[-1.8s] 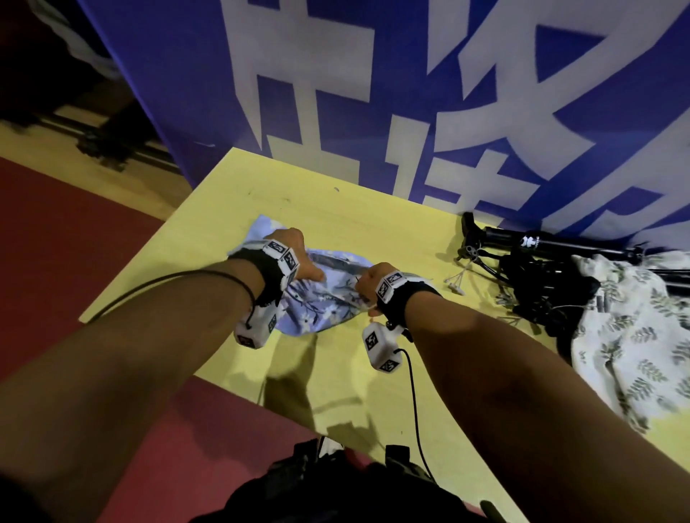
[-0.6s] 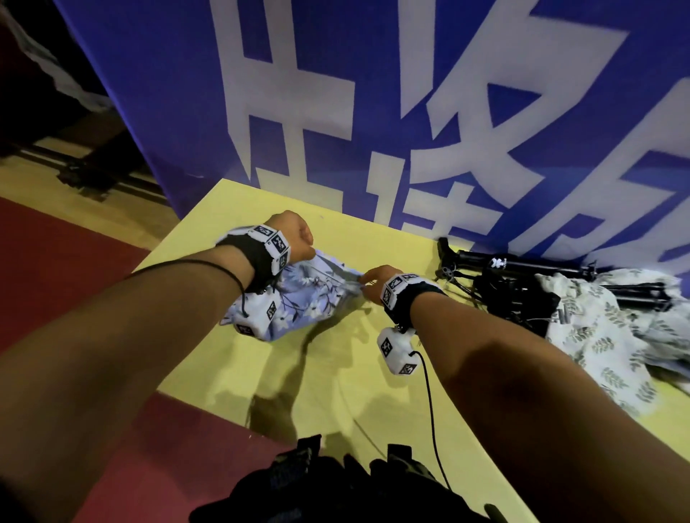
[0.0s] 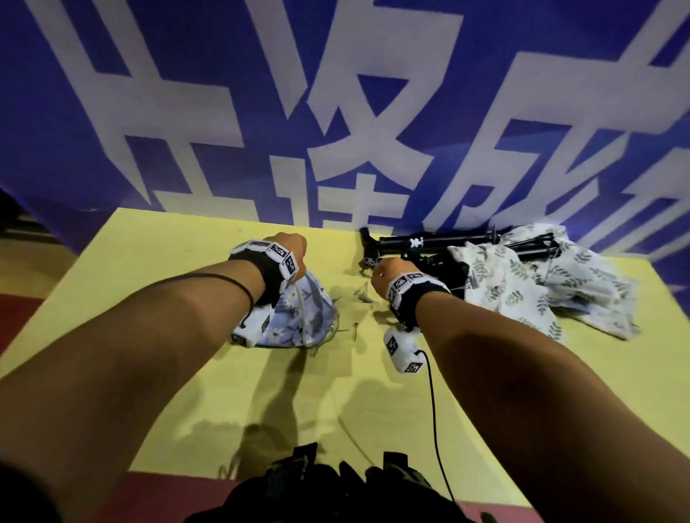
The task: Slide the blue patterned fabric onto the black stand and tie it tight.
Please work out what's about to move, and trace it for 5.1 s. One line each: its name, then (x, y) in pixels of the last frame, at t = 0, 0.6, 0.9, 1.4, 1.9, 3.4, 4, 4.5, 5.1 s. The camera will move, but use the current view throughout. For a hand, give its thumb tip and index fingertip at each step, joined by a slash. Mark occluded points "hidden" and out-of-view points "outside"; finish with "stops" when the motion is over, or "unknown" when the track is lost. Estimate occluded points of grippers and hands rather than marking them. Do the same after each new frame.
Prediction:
blue floral drawstring bag: (293, 315) (265, 273) (265, 273) (265, 273) (265, 273) (255, 287) (285, 304) (254, 259) (257, 249)
black pump-like stand with hose: (429, 242) (429, 242) (429, 241) (431, 228) (401, 178) (408, 232) (407, 225) (372, 175) (264, 165)
left hand: (293, 266)/(297, 263) (378, 265)/(363, 259) (378, 260)/(368, 252) (385, 224)/(377, 232) (384, 153)/(392, 131) (321, 323)/(322, 327) (280, 283)/(286, 283) (237, 226)/(240, 191) (239, 178)/(253, 154)
right hand: (377, 279)/(374, 282) (415, 274)/(408, 276) (415, 274)/(407, 276) (413, 274)/(406, 268) (397, 232)/(416, 208) (381, 219)/(394, 238) (398, 212)/(399, 229) (352, 168)/(361, 186) (242, 205)/(253, 192)

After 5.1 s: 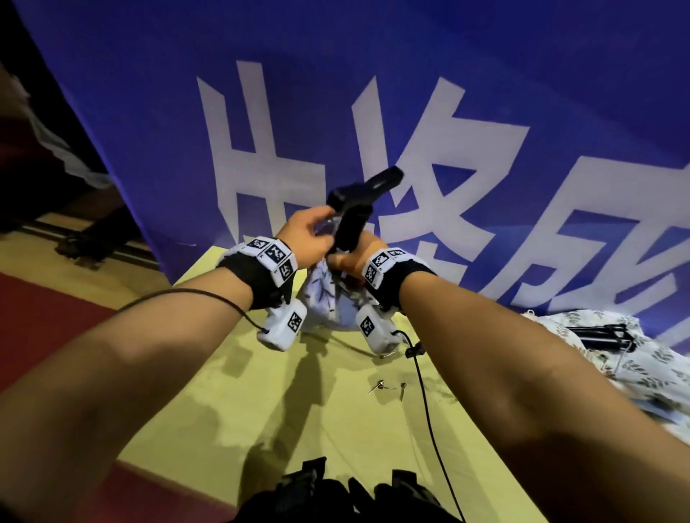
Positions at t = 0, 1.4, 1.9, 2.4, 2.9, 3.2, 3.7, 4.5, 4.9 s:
blue floral drawstring bag: (327, 297) (332, 327) (332, 326) (336, 318) (341, 319) (347, 329) (349, 330) (326, 332) (322, 334)
black pump-like stand with hose: (348, 229) (323, 268) (320, 272) (313, 261) (333, 260) (335, 263) (343, 267) (339, 275) (326, 273)
left hand: (329, 237)/(342, 220) (335, 253)/(321, 232) (338, 255)/(324, 249) (323, 234)/(319, 237) (353, 237)/(338, 261) (347, 243)/(338, 249) (360, 253)/(348, 249) (312, 240)/(326, 233) (312, 221)/(325, 215)
right hand: (326, 258)/(336, 249) (337, 285)/(335, 281) (336, 268)/(346, 246) (365, 247)/(354, 248) (372, 232)/(370, 240) (371, 254)/(375, 263) (371, 243)/(370, 250) (344, 233)/(350, 237) (325, 228)/(337, 231)

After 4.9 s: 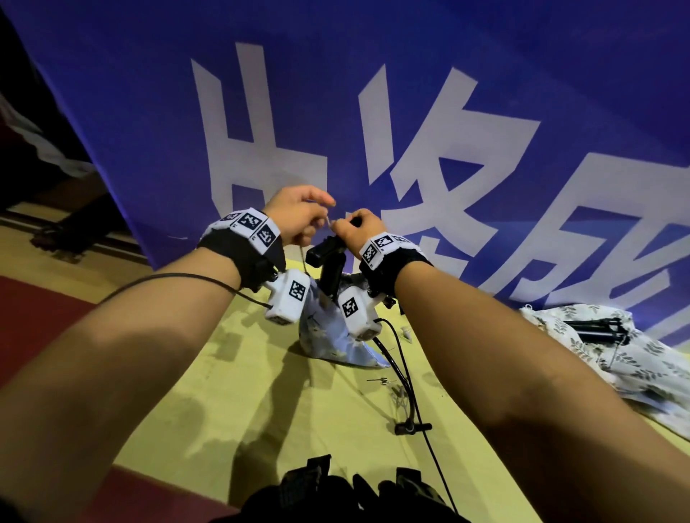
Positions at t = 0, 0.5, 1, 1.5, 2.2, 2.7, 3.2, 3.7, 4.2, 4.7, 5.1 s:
blue floral drawstring bag: (329, 332) (317, 331) (327, 346) (326, 338) (321, 328) (323, 321) (323, 316) (312, 324) (310, 319) stops
black pump-like stand with hose: (332, 270) (322, 269) (308, 283) (310, 283) (328, 265) (332, 263) (333, 263) (318, 265) stops
left hand: (320, 216)/(333, 209) (314, 228)/(323, 215) (331, 225)/(343, 223) (314, 232)/(341, 218) (288, 232)/(301, 218) (316, 282)/(307, 276) (316, 252)/(315, 262) (298, 256)/(298, 263) (293, 261)/(298, 274) (279, 256)/(278, 267) (275, 266)/(282, 263)
right hand: (331, 223)/(344, 226) (325, 213)/(339, 223) (327, 215)/(323, 232) (345, 202)/(338, 211) (330, 223)/(333, 207) (333, 223)/(333, 203) (334, 220)/(334, 203) (316, 221)/(312, 204) stops

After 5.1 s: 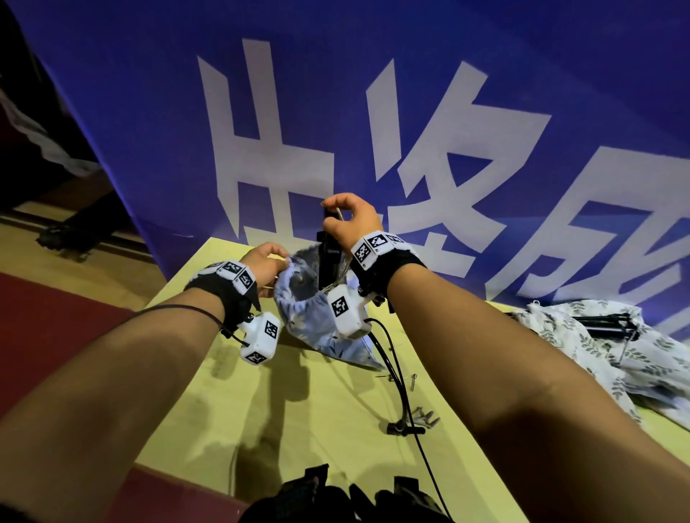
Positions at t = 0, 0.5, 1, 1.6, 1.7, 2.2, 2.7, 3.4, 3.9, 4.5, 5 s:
blue floral drawstring bag: (315, 318) (313, 314) (319, 310) (318, 312) (318, 312) (328, 317) (339, 321) (350, 317) (347, 301) (346, 311) (338, 296)
black pump-like stand with hose: (330, 261) (328, 259) (334, 256) (334, 255) (333, 255) (323, 252) (326, 248) (337, 244) (328, 242) (337, 232) (341, 225)
left hand: (283, 264)/(290, 261) (279, 276)/(289, 252) (283, 283)/(282, 239) (290, 246)/(286, 251) (292, 242)/(284, 253) (309, 201)/(315, 208) (317, 177)/(320, 171) (347, 209)/(340, 178) (327, 192)/(333, 174) (335, 169)/(339, 151) (348, 159)/(361, 142)
right hand: (326, 221)/(325, 203) (327, 220)/(325, 204) (333, 219)/(328, 203) (330, 217)/(327, 201) (331, 217)/(326, 202) (323, 217)/(318, 201) (317, 217)/(316, 202) (361, 180)/(344, 173) (348, 208)/(340, 204) (336, 244)/(324, 210) (342, 182)/(351, 163)

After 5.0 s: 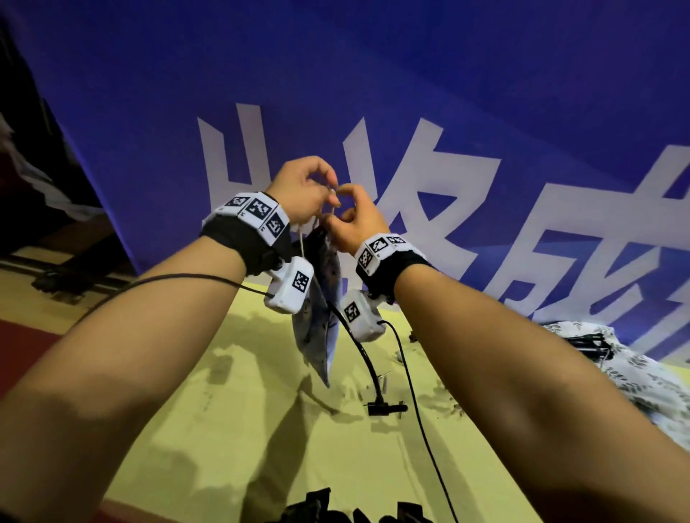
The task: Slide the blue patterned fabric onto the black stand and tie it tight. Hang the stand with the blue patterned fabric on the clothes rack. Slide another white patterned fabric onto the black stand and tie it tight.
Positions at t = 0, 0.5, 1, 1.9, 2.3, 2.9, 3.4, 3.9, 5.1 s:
blue floral drawstring bag: (319, 321) (387, 315) outside hidden outside outside outside outside hidden
black pump-like stand with hose: (320, 257) (398, 237) outside hidden outside outside outside outside hidden
left hand: (324, 200)/(333, 186) (427, 159)/(447, 137) outside unknown
right hand: (320, 220)/(328, 204) (420, 162)/(421, 181) outside unknown

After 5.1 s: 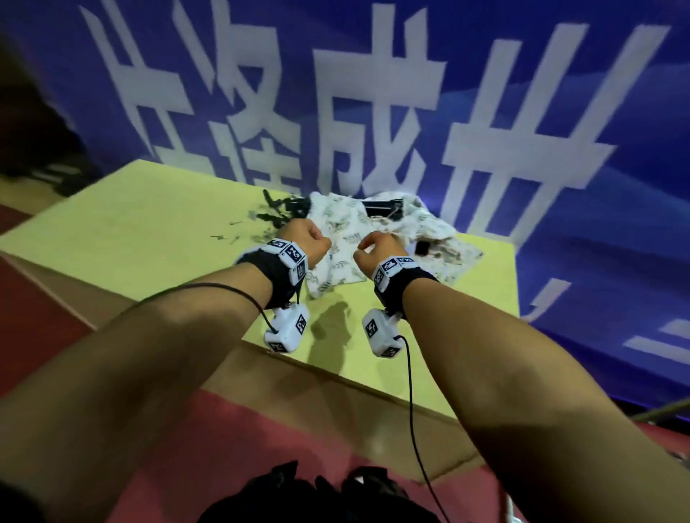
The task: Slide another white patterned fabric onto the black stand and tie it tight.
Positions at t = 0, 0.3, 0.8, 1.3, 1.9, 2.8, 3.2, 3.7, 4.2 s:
white leaf-patterned drawstring bag: (337, 237) (337, 237) (334, 235) (324, 228) (305, 177) (142, 173) (89, 169) (110, 187) (161, 205)
left hand: (328, 242)/(324, 246) (311, 218)/(302, 219) (320, 222)/(314, 225) (317, 201)/(313, 203) (309, 146)/(304, 143) (119, 117)/(115, 103) (56, 127)/(51, 121) (97, 149)/(97, 139) (138, 169)/(172, 164)
right hand: (353, 252)/(359, 250) (341, 235)/(347, 237) (342, 256)/(357, 252) (332, 223)/(345, 219) (329, 120)/(325, 154) (148, 137)/(128, 130) (107, 138)/(100, 131) (154, 169)/(139, 148) (205, 191)/(205, 184)

